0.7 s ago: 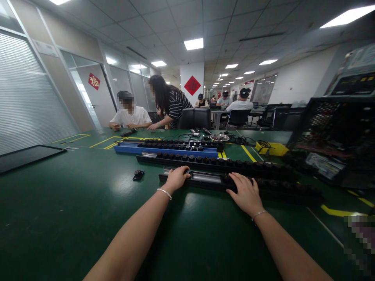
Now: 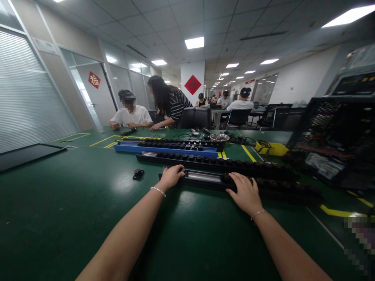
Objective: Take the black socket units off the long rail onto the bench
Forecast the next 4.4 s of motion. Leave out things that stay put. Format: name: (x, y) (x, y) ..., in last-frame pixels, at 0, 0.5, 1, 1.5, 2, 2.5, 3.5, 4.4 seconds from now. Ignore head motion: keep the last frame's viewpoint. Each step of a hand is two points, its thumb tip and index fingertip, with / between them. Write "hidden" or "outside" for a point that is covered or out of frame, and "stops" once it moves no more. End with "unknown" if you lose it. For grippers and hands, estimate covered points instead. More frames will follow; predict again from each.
black socket unit: (182, 171) (177, 170) (169, 169) (161, 169) (148, 171) (142, 172) hidden (140, 167)
left hand: (183, 173)/(184, 168) (179, 173)/(180, 168) (169, 171)/(171, 166) (162, 170)/(163, 165) (149, 171)/(149, 167) (142, 173)/(142, 169) (144, 162)/(140, 155) (224, 181)/(221, 174)

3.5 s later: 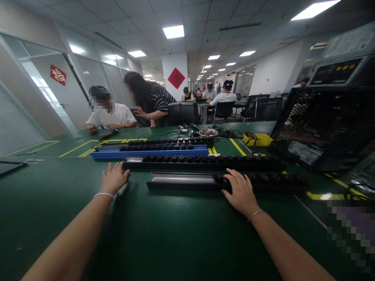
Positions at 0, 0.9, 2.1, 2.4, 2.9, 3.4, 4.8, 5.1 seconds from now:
black socket unit: (220, 179) (213, 177) (203, 177) (203, 177) (199, 177) (193, 177) (167, 178) (158, 177)
left hand: (129, 169)/(123, 162) (218, 181)/(214, 173) (208, 179)/(202, 173) (207, 179)/(202, 173) (202, 178)/(198, 173) (196, 178)/(191, 173) (169, 177)/(166, 174) (161, 176)/(158, 173)
right hand: (226, 188)/(224, 177) (224, 190)/(219, 179) (221, 189)/(221, 185) stops

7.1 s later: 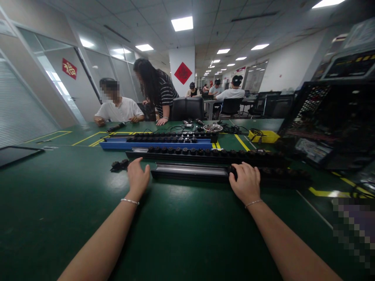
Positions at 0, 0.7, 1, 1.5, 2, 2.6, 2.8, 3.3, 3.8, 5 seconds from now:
black socket unit: (233, 169) (231, 170) (231, 170) (225, 170) (219, 170) (211, 169) (210, 170) (205, 169) (193, 167) (175, 165)
left hand: (147, 165)/(142, 159) (203, 187)/(198, 169) (213, 191)/(208, 172) (209, 189)/(213, 174) (210, 190)/(216, 176) (212, 190)/(218, 174) (215, 188)/(218, 171) (214, 182)/(211, 170) (202, 174)/(200, 168) (180, 171)/(182, 167)
right hand: (232, 174)/(232, 166) (231, 174)/(231, 166) (232, 173)/(232, 166) (229, 175)/(228, 167) (227, 178)/(222, 170) (226, 183)/(215, 168) (225, 182)/(216, 170) (223, 181)/(217, 171) (222, 180)/(216, 174) (222, 179)/(216, 174)

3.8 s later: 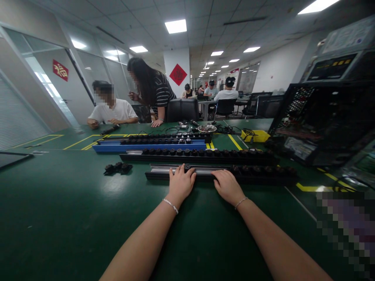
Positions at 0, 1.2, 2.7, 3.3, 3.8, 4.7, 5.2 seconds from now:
black socket unit: (187, 168) (169, 167) (153, 167) (145, 167) (131, 168) stops
left hand: (195, 174)/(194, 168) (174, 171)/(176, 168) (158, 170)/(160, 167) (150, 170)/(152, 166) (136, 173)/(138, 169) (134, 172)/(132, 165) (172, 171)/(170, 162)
right hand: (215, 180)/(210, 174) (216, 179)/(209, 174) (216, 178)/(209, 174) (216, 178)/(209, 174) (216, 178)/(210, 174) (216, 179)/(210, 174) (233, 170)/(232, 163)

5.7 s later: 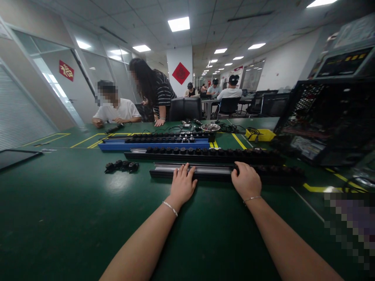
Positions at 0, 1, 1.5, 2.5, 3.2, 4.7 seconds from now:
black socket unit: (236, 168) (234, 170) (233, 170) (228, 170) (216, 168) (211, 167)
left hand: (196, 180)/(195, 168) (196, 180)/(196, 168) (196, 180)/(196, 168) (196, 180)/(196, 168) (203, 183)/(210, 172) (214, 182)/(216, 169)
right hand: (237, 170)/(235, 162) (232, 170)/(233, 167) (230, 171)/(231, 168) (227, 173)/(226, 167) (224, 176)/(219, 168) (225, 177)/(220, 165)

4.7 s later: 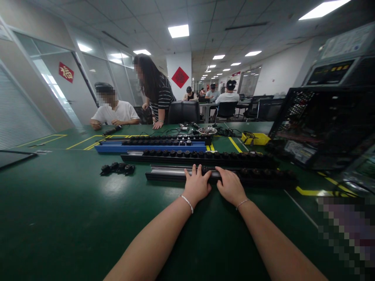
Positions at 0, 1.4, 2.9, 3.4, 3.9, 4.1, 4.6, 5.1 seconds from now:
black socket unit: (206, 170) (181, 168) (161, 168) (154, 167) (148, 167) (146, 167) (139, 168) (135, 169)
left hand: (209, 185)/(211, 172) (187, 178)/(188, 170) (166, 172)/(168, 170) (159, 170)/(160, 168) (152, 170)/(155, 167) (149, 170)/(152, 167) (142, 169)/(145, 168) (140, 169)/(142, 169)
right hand: (220, 180)/(215, 168) (215, 180)/(214, 176) stops

